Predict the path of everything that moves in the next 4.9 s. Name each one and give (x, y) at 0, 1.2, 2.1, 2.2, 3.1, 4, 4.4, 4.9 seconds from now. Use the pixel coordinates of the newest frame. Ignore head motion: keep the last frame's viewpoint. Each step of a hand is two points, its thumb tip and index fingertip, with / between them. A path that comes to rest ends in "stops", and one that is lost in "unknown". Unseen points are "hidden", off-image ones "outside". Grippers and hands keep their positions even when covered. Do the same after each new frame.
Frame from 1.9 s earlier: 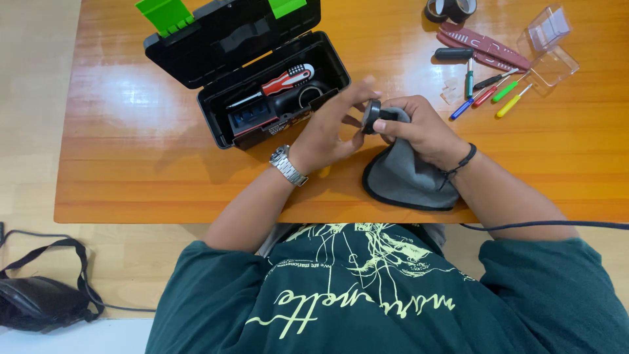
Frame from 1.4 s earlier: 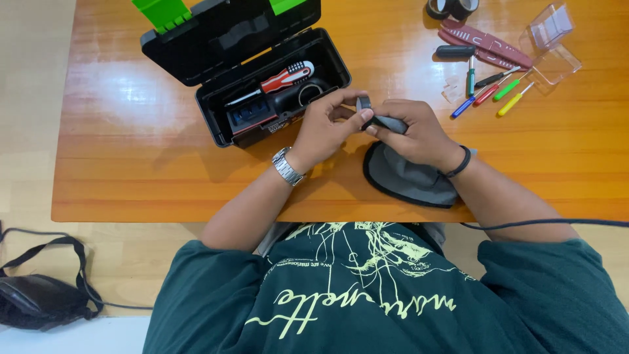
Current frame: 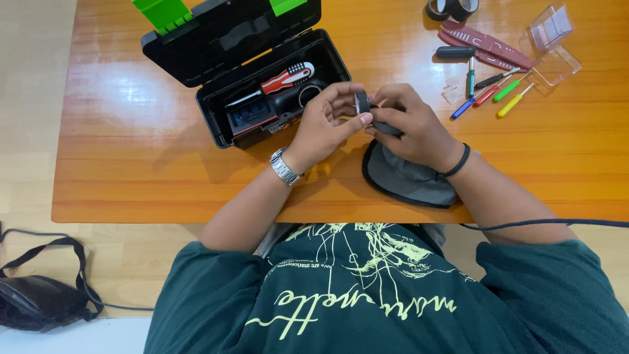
black electrical tape roll: (363, 107) (369, 110) (390, 92) (385, 96) (364, 112) (369, 115) (371, 109) (377, 116)
black toolbox with green latches: (257, 70) (257, 70) (258, 72) (257, 69) (241, 54) stops
left hand: (370, 117)/(365, 83) (369, 128)/(375, 89) (328, 108)/(321, 100) (323, 100)/(316, 101) (364, 105)/(374, 91) (377, 133)/(370, 74) (370, 121)/(369, 92) (373, 124)/(381, 96)
right hand: (367, 122)/(366, 111) (369, 118)/(376, 118) (384, 115)/(393, 104) (382, 117)/(391, 108) (366, 129)/(366, 118) (367, 133)/(371, 124) (363, 128)/(368, 118) (378, 131)/(379, 120)

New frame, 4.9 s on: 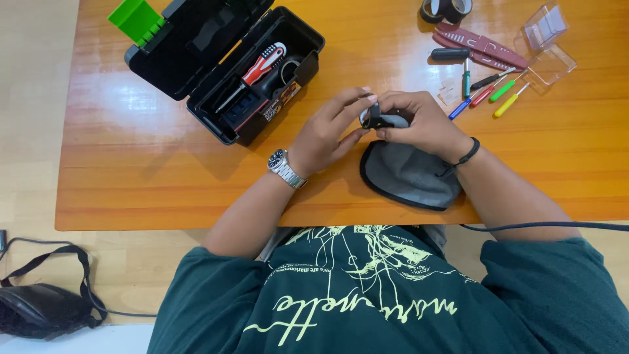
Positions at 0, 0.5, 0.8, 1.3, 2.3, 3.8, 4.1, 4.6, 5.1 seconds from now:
black electrical tape roll: (371, 116) (370, 105) (363, 112) (365, 116) (366, 117) (363, 106) (357, 113) (365, 111) (360, 114)
left hand: (367, 125)/(374, 96) (370, 134)/(363, 79) (369, 121)/(367, 92) (369, 133)/(371, 95) (366, 130)/(375, 98) (366, 126)/(362, 81) (365, 114)/(367, 97) (365, 126)/(380, 101) (360, 110)/(366, 102)
right hand: (372, 131)/(373, 121) (368, 122)/(376, 114) (358, 131)/(363, 122) (370, 136)/(368, 122) (370, 135)/(370, 120) (364, 125)/(365, 116) (359, 130)/(359, 123) (369, 124)/(367, 117) (359, 128)/(358, 120)

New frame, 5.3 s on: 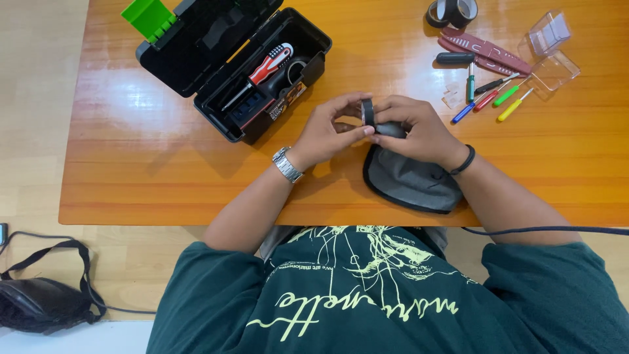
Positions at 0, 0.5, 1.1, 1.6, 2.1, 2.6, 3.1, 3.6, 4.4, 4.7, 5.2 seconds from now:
left hand: (373, 132)/(370, 93) (371, 137)/(378, 89) (371, 129)/(368, 96) (371, 131)/(369, 93) (364, 114)/(371, 105) (368, 121)/(367, 95) (375, 141)/(379, 105) (370, 132)/(368, 87) (376, 137)/(377, 107) (368, 131)/(368, 97) (368, 125)/(368, 95)
right hand: (370, 136)/(368, 124) (370, 125)/(370, 120) (369, 134)/(369, 125) (369, 134)/(368, 125) (379, 124)/(370, 116) (370, 124)/(366, 110) (382, 127)/(373, 127) (376, 124)/(378, 116) (374, 142)/(370, 129) (368, 126)/(363, 119) (370, 125)/(375, 118)

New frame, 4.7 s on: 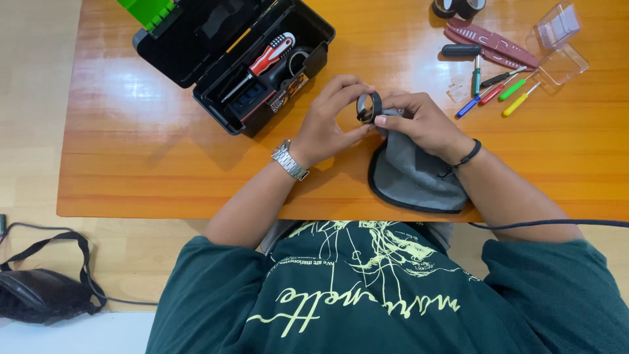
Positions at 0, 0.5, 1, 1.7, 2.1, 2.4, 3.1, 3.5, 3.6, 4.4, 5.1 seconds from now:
left hand: (372, 123)/(373, 88) (373, 118)/(373, 86) (377, 130)/(377, 88) (370, 106)/(373, 98) (378, 128)/(372, 85) (370, 112)/(370, 88) (372, 115)/(371, 93) (377, 126)/(373, 87) (365, 101)/(376, 101) (378, 129)/(377, 88) (371, 110)/(374, 91)
right hand: (372, 118)/(367, 111) (375, 117)/(379, 110) (370, 131)/(370, 120) (368, 128)/(367, 122) (374, 127)/(370, 116) (371, 122)/(368, 115) (370, 122)/(369, 118) (370, 123)/(371, 120) stops

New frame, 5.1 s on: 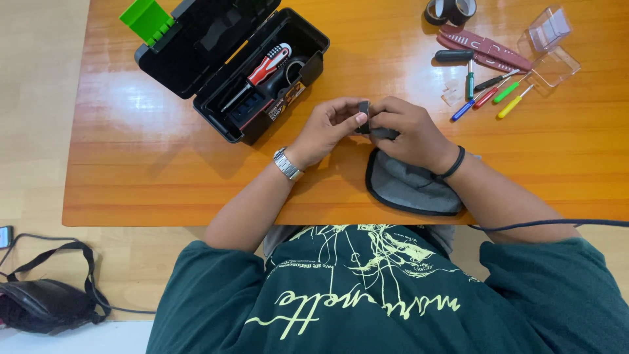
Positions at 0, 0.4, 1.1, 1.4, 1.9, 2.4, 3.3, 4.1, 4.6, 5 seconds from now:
left hand: (365, 117)/(368, 99) (368, 130)/(366, 91) (374, 137)/(372, 98) (365, 120)/(370, 105) (374, 139)/(372, 95) (371, 130)/(371, 106) (371, 129)/(368, 96) (371, 134)/(368, 93) (365, 123)/(368, 103) (369, 135)/(366, 95)

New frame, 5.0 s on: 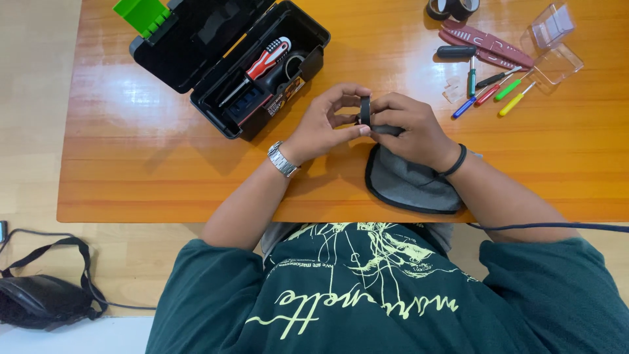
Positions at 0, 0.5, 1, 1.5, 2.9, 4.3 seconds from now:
black electrical tape roll: (365, 111) (364, 110) (358, 97) (362, 97) (373, 115) (367, 119)
gray cloth with black trim: (412, 177) (412, 177) (410, 159) (404, 156) (402, 171) (405, 164)
left hand: (370, 130)/(368, 89) (373, 131)/(369, 89) (368, 119)/(356, 78) (365, 114)/(359, 80) (381, 133)/(380, 92) (373, 135)/(366, 110)
right hand: (366, 126)/(366, 124) (365, 126)/(365, 122) (392, 85)/(390, 81) (400, 81)/(381, 77) (372, 113)/(367, 99) (385, 105)/(369, 98)

